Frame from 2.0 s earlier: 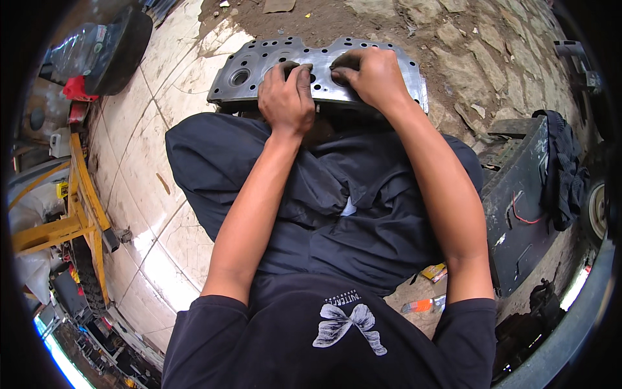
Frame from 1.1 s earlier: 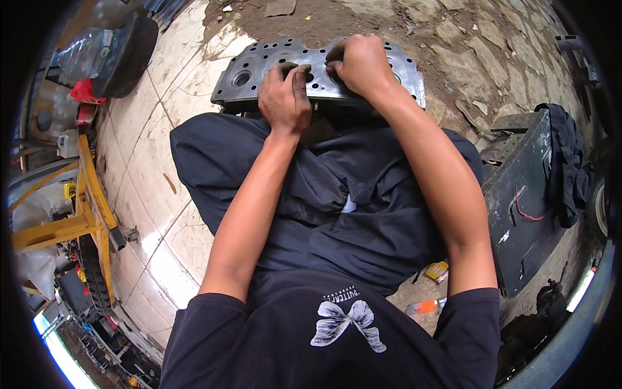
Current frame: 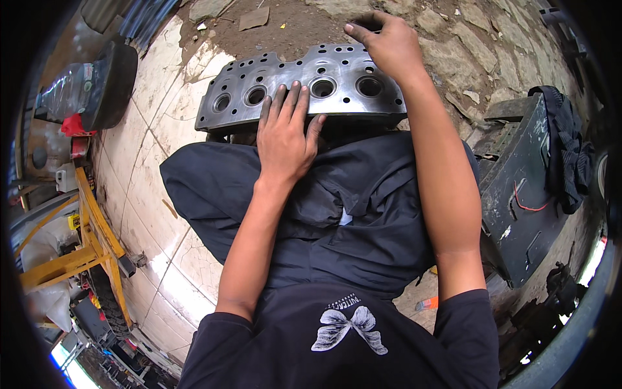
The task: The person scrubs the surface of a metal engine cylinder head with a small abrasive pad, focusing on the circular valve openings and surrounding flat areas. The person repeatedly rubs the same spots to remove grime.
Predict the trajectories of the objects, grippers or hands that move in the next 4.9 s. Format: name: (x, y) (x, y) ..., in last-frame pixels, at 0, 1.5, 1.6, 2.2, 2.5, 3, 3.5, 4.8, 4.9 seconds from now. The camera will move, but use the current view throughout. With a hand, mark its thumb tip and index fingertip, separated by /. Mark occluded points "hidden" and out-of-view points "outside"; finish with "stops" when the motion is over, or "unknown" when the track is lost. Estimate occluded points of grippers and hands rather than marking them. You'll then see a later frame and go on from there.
small dark abrasive pad: (350, 25) (317, 70) (318, 70) (324, 66) (312, 72) (308, 74) (309, 74) (305, 79) (319, 65)
left hand: (322, 115)/(307, 90) (287, 78)/(286, 84) (287, 78)/(285, 84) (285, 76)/(287, 83) stops
right hand: (343, 28)/(355, 22) (319, 69)/(328, 65) (322, 67)/(332, 62) (321, 70)/(338, 65) (317, 73)/(328, 66) (308, 72)/(318, 63) (308, 76)/(318, 65) (303, 80)/(312, 65) (318, 70)/(328, 58)

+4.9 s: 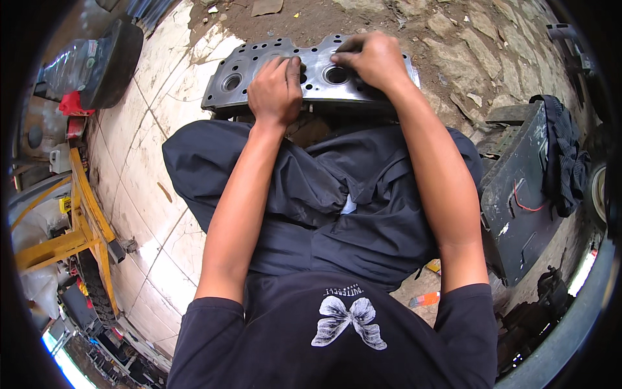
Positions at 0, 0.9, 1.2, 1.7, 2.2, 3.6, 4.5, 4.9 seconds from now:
small dark abrasive pad: (332, 54) (299, 39) (303, 36) (317, 67) (326, 65) (316, 68) (329, 62) (328, 61)
left hand: (297, 60)/(297, 70) (289, 27)/(303, 35) (303, 40)/(300, 40) (314, 72)/(318, 60) (313, 69)/(324, 64) (315, 72)/(314, 61) (329, 66)/(324, 56) (325, 64)/(324, 56)
right hand: (332, 59)/(342, 49) (310, 46)/(308, 31) (355, 8)/(345, 4) (366, 9)/(370, 7) (360, 18)/(366, 13) (357, 27)/(363, 20) (361, 11)/(362, 3) (366, 13)/(368, 8)

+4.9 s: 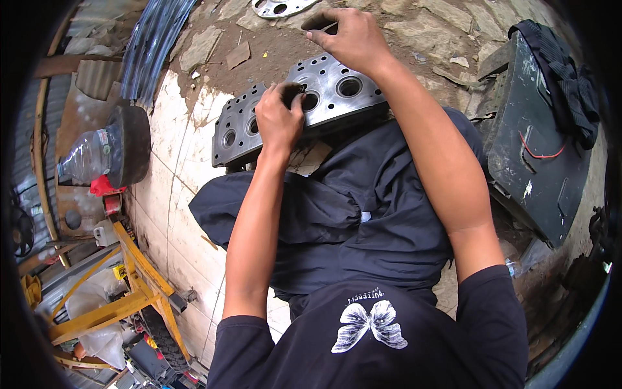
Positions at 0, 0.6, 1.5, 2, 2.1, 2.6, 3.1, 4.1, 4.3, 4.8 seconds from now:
small dark abrasive pad: (301, 90) (311, 90) (314, 99) (314, 93) (318, 99) (317, 93) (320, 95) (253, 108) (257, 103) (265, 60)
left hand: (300, 94)/(296, 87) (307, 92)/(303, 84) (312, 100)/(308, 91) (316, 97)/(308, 83) (315, 103)/(312, 92) (315, 97)/(313, 86) (316, 98)/(318, 87) (250, 110)/(246, 106) (254, 107)/(254, 101) (256, 63)/(272, 55)
right hand: (307, 35)/(308, 29) (316, 20)/(316, 14) (322, 17)/(325, 10) (317, 19)/(318, 13) (321, 22)/(321, 16) (317, 18)/(320, 14) (319, 22)/(319, 16) (316, 27)/(319, 19) (293, 63)/(299, 54) (267, 64)/(260, 62)

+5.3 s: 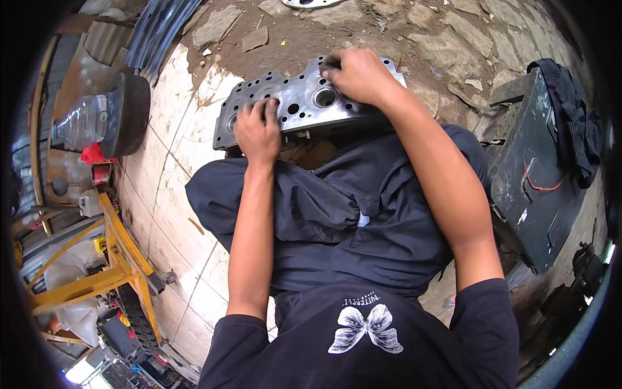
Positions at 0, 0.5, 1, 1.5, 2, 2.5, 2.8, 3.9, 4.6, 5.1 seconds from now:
small dark abrasive pad: (324, 70) (321, 80) (315, 88) (322, 80) (320, 81) (319, 77) (317, 84) (315, 95) stops
right hand: (323, 75)/(329, 63) (329, 87)/(330, 85) (319, 89)/(321, 79) (322, 84)/(327, 74) (319, 86)/(327, 77) (320, 82)/(326, 74) (320, 88)/(319, 79) (319, 97)/(315, 87) stops

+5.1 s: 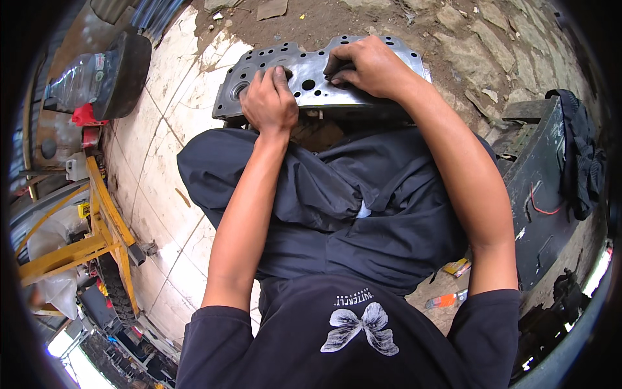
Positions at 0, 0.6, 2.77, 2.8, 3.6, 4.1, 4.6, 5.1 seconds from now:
small dark abrasive pad: (329, 78) (333, 87) (331, 83) (329, 81) (344, 87) (340, 87) (344, 89) (328, 78)
right hand: (336, 81)/(329, 67) (339, 85)/(333, 73) (341, 84)/(336, 72) (337, 81)/(333, 69) (352, 88)/(339, 76) (348, 83)/(339, 73) (351, 89)/(341, 79) (334, 81)/(329, 68)

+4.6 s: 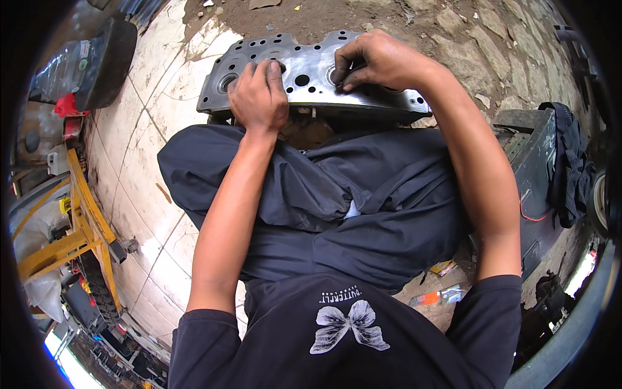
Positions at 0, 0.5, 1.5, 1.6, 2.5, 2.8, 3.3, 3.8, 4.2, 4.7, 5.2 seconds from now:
small dark abrasive pad: (340, 87) (324, 74) (347, 54) (371, 30) (377, 22) (375, 27) (341, 58) (335, 62) (325, 69) (332, 64) (332, 57)
left hand: (277, 64)/(273, 68) (278, 62)/(275, 65) (277, 64)/(274, 65) (279, 64)/(275, 65) (358, 119)/(338, 74) (353, 114)/(345, 79) (315, 84)/(303, 63) (262, 62)/(256, 66) stops
right hand: (348, 87)/(337, 76) (330, 78)/(326, 64) (348, 57)/(352, 45) (369, 32)/(376, 24) (380, 23)/(388, 16) (374, 33)/(381, 21) (342, 61)/(348, 52) (335, 66)/(339, 58) (329, 67)/(332, 59) (331, 67)/(334, 57) (333, 58)/(339, 52)

